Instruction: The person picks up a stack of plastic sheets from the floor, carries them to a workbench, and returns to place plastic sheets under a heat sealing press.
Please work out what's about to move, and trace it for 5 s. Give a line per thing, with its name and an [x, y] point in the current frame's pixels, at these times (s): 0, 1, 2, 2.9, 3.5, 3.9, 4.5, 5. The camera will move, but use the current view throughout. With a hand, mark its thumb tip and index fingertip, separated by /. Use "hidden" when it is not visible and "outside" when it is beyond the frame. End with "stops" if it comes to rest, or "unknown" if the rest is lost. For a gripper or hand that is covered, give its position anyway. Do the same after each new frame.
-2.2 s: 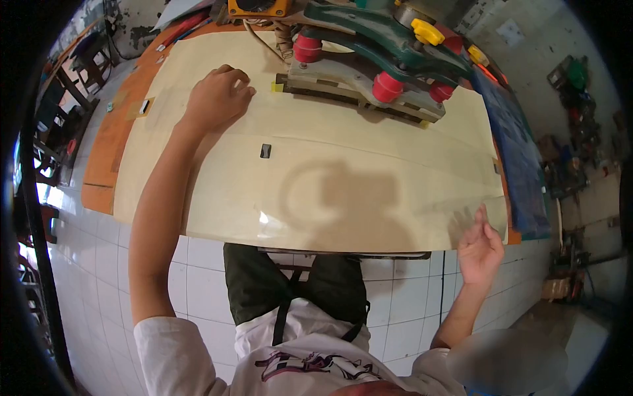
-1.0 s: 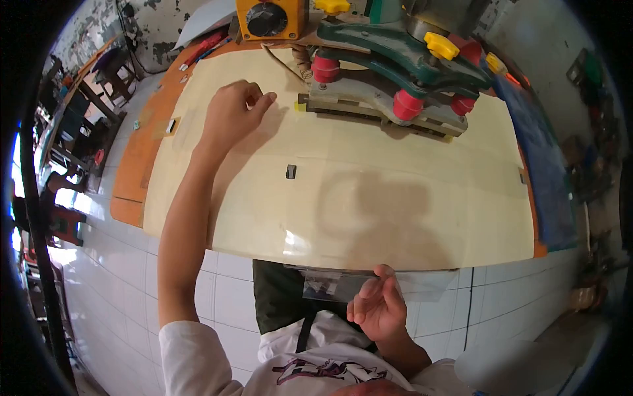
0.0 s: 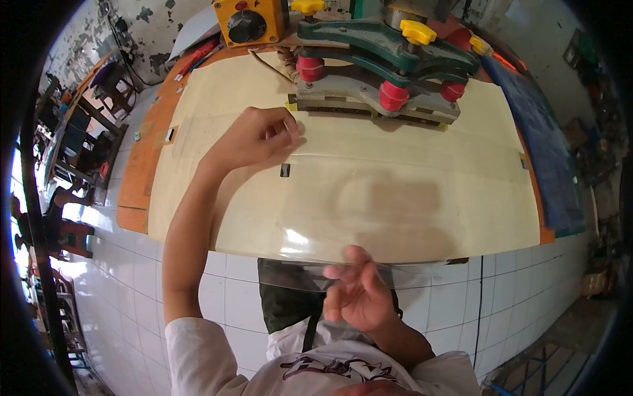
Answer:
clear plastic sheet: [341, 277] [365, 271] [369, 212] [355, 198] stops
left hand: [296, 137]/[292, 137] [302, 140]/[271, 134] [300, 141]/[278, 138] stops
right hand: [378, 267]/[344, 243] [485, 259]/[474, 210] [446, 163]/[442, 156] [448, 149]/[446, 144] [427, 156]/[432, 137] [428, 154]/[432, 143] stops

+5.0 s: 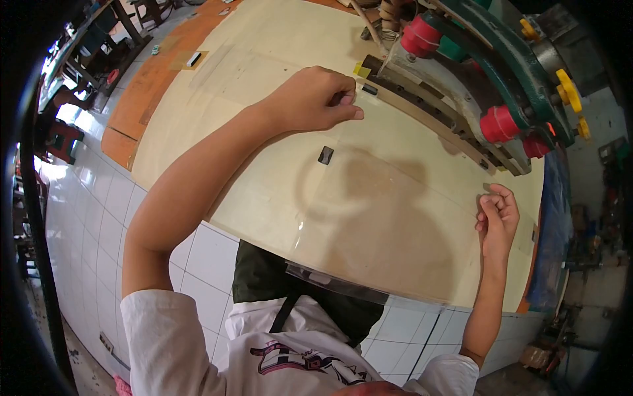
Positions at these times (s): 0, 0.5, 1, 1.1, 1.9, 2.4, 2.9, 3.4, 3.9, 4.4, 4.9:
clear plastic sheet: [393, 211] [392, 211] [391, 211] [389, 211] [387, 212] [389, 211] [391, 211] [396, 207] [403, 205] stops
left hand: [357, 116]/[335, 105] [356, 115]/[335, 106] [355, 115]/[336, 106] [353, 115]/[334, 106] [354, 115]/[335, 107] [355, 114]/[335, 107] [358, 115]/[337, 107] [360, 117]/[362, 105] stops
right hand: [486, 194]/[490, 186] [486, 194]/[491, 187] [486, 195]/[491, 187] [486, 195]/[491, 188] [485, 196]/[490, 188] [487, 198]/[490, 189] [488, 197]/[492, 189] [488, 196]/[491, 186] [486, 195]/[486, 187] [490, 196]/[494, 186] [471, 200]/[479, 181]

